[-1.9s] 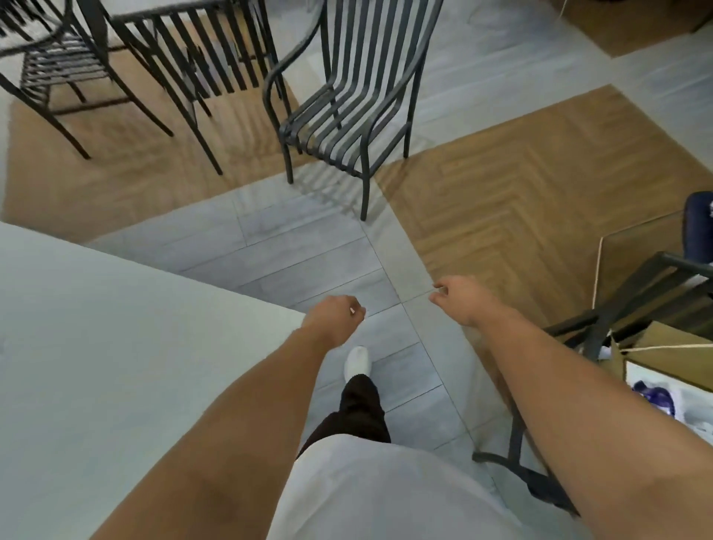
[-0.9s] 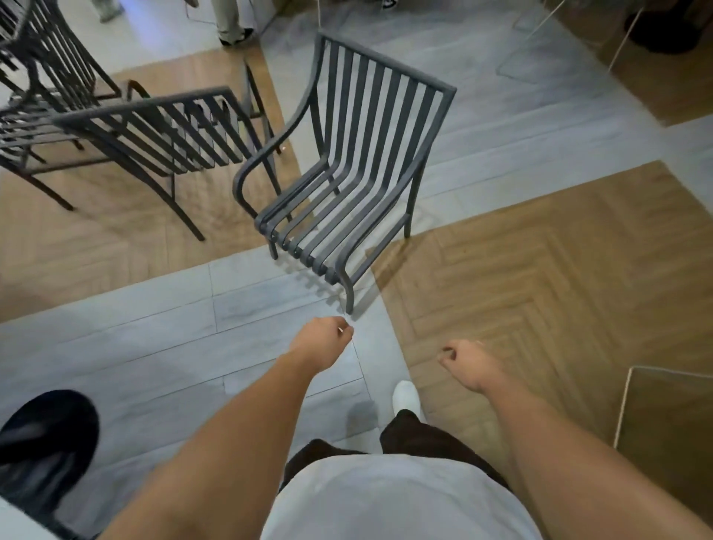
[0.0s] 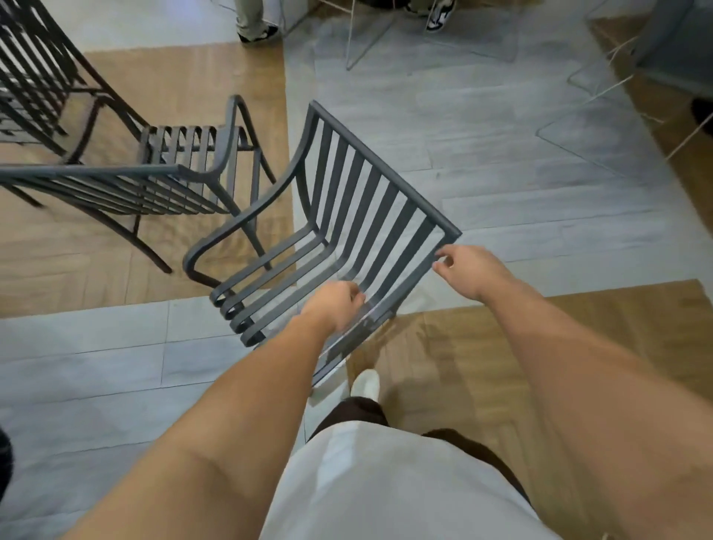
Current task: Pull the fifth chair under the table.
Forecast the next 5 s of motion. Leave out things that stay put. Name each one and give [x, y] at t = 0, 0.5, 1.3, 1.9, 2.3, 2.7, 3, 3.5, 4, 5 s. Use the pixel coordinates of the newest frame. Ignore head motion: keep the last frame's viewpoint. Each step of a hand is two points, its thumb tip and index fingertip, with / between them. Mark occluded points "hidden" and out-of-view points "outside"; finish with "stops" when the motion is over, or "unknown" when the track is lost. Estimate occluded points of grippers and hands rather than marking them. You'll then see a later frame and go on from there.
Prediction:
dark gray slatted armchair: [317, 262] [317, 262] [317, 262] [316, 287] [320, 291] [318, 294] [312, 302] [295, 319] [260, 372] [158, 485]
left hand: [362, 290]/[357, 295] [376, 234]/[372, 246] [379, 223]/[378, 234] [399, 190]/[403, 207] [420, 195]/[407, 205] [417, 206]/[399, 209] [402, 204]/[385, 209] [380, 222]/[359, 226] [332, 306]/[313, 305] [165, 498]/[144, 494]
right hand: [437, 258]/[439, 252] [431, 177]/[426, 174] [383, 148]/[360, 144] [373, 150]/[362, 161] [365, 153]/[362, 163] [359, 157]/[359, 165] [338, 161]/[338, 170] [307, 180]/[309, 188] [256, 249]/[261, 258] [83, 413]/[100, 418]

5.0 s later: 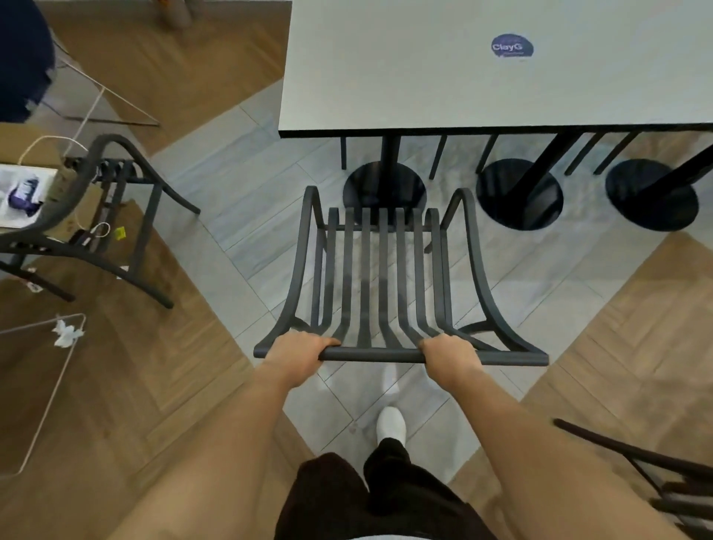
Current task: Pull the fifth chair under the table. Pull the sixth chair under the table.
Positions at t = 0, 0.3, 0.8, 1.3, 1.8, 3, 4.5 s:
dark gray slatted armchair: [387, 287] [381, 261] [379, 237] [381, 225] [370, 232] stops
dark gray slatted armchair: [668, 484] [668, 484] [668, 484] [668, 484] [668, 484] outside outside
left hand: [321, 348]/[342, 336] [325, 305]/[342, 293] [326, 262]/[339, 252] [388, 242]/[381, 237] [543, 291]/[538, 282] outside [704, 529]/[701, 521]
right hand: [439, 351]/[428, 350] [435, 303]/[425, 304] [423, 266]/[414, 266] [439, 244]/[447, 257] [603, 358]/[603, 367] outside outside

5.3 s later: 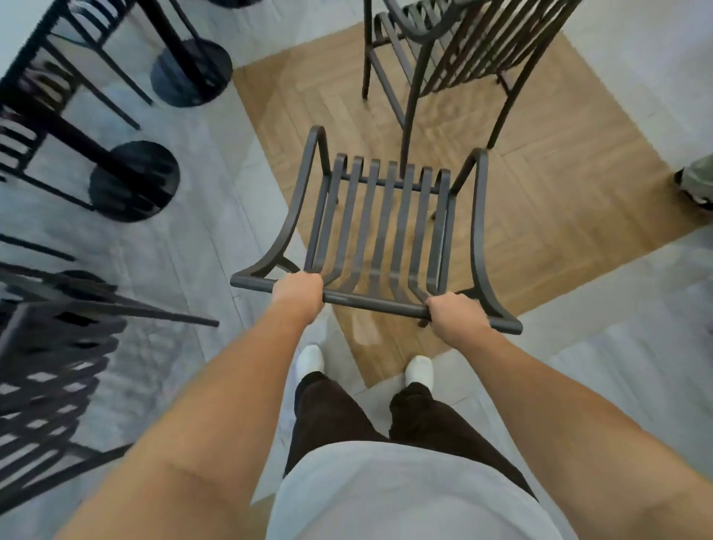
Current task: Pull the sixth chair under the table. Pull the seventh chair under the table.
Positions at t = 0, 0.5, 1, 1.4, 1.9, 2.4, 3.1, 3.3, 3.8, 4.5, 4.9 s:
dark gray slatted armchair: [382, 234] [341, 240] [331, 235] [315, 230] [256, 215] [199, 190] [144, 153] [139, 151] [130, 145] [151, 161] [151, 161]
left hand: [311, 296]/[309, 294] [325, 328]/[321, 326] [358, 321]/[352, 317] [352, 303]/[351, 299] [285, 273]/[285, 271] [206, 229]/[210, 228] [133, 165]/[139, 165] [119, 156]/[127, 158] [128, 96]/[121, 123] [217, 34]/[218, 49] [320, 15]/[316, 29]
right hand: [436, 314]/[431, 315] [440, 275]/[430, 279] [435, 218]/[426, 227] [413, 194]/[412, 203] [336, 166]/[335, 175] [263, 131]/[262, 140] [177, 65]/[182, 78] [166, 60]/[171, 73] [148, 63]/[162, 65] [273, 5]/[285, 17] [376, 0]/[382, 11]

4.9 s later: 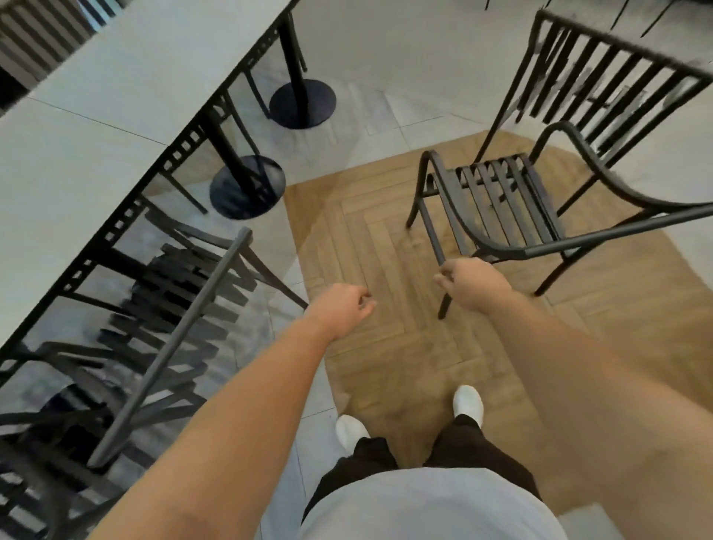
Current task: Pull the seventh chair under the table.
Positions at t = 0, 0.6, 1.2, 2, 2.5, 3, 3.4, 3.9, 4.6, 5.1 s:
dark gray slatted armchair: [507, 212] [507, 212] [507, 219] [496, 223] [496, 226] [469, 226] [445, 229] [409, 224] [347, 206] [315, 195]
left hand: [380, 297]/[373, 294] [549, 265]/[531, 260] [591, 220]/[575, 219] [603, 242]/[583, 238] [583, 240]/[572, 242] [575, 234]/[568, 239] [567, 230]/[562, 233] [516, 207]/[511, 210] [394, 174]/[395, 178] [345, 152]/[347, 157]
right hand: [441, 274]/[445, 275] [611, 240]/[607, 230] [637, 225]/[636, 200] [669, 226]/[658, 225] [663, 220]/[646, 221] [634, 191]/[622, 198] [602, 167]/[595, 175] [541, 145]/[531, 157] [426, 125]/[418, 135] [377, 109]/[374, 117]

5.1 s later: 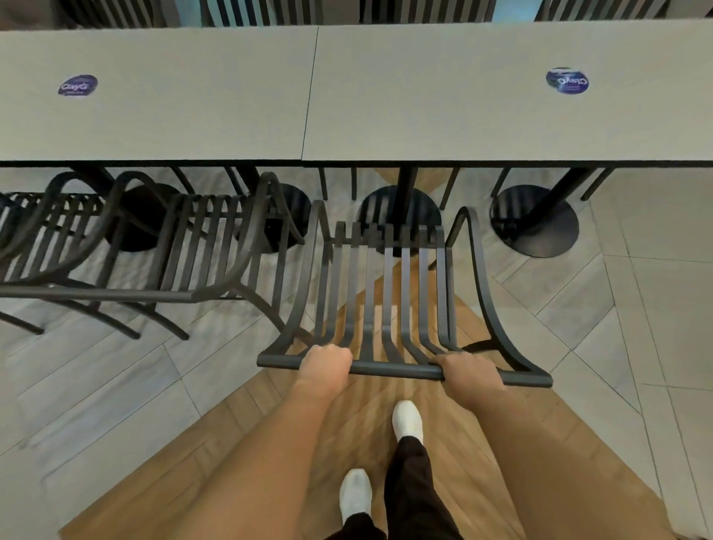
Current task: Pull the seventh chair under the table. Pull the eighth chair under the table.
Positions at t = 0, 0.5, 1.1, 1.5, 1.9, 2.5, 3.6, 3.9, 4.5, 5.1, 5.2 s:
dark gray slatted armchair: [388, 303] [390, 281] [389, 267] [374, 268] stops
left hand: [334, 360]/[338, 363] [344, 323]/[347, 324] [435, 342]/[432, 326] [532, 441]/[530, 417] outside outside outside outside outside outside outside
right hand: [443, 369]/[436, 366] [441, 329]/[434, 324] [489, 337]/[492, 334] [624, 493]/[623, 493] outside outside outside outside outside outside outside

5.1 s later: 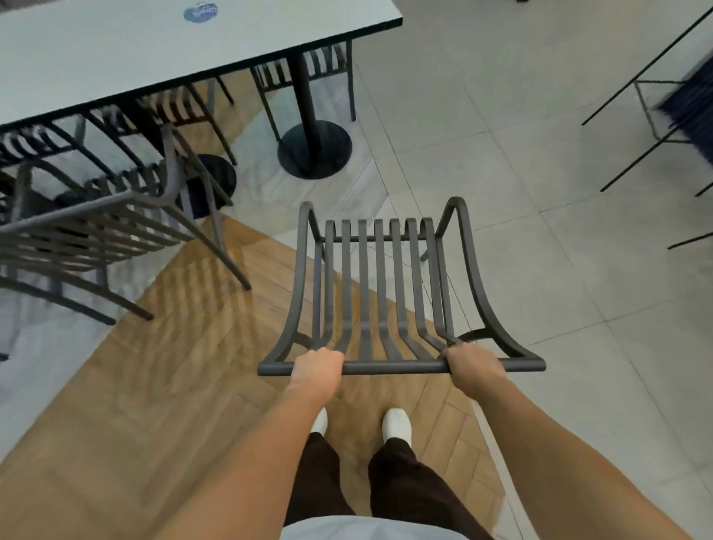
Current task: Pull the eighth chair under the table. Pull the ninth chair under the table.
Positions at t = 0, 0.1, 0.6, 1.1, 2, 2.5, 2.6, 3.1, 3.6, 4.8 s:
dark gray slatted armchair: [384, 297] [377, 293] [357, 266] [325, 211] [307, 156] [307, 143] [314, 138] stops
left hand: [328, 365]/[336, 360] [326, 366]/[337, 359] [309, 328]/[319, 323] [282, 245]/[287, 241] [261, 149]/[269, 154] [298, 116]/[282, 128] [299, 99]/[286, 112] [354, 17]/[348, 28] outside outside
right hand: [457, 363]/[449, 362] [457, 352]/[447, 352] [430, 301]/[424, 303] [385, 219]/[380, 222] [355, 133]/[354, 137] [326, 98]/[344, 112] [336, 84]/[353, 98] [387, 20]/[398, 29] outside outside

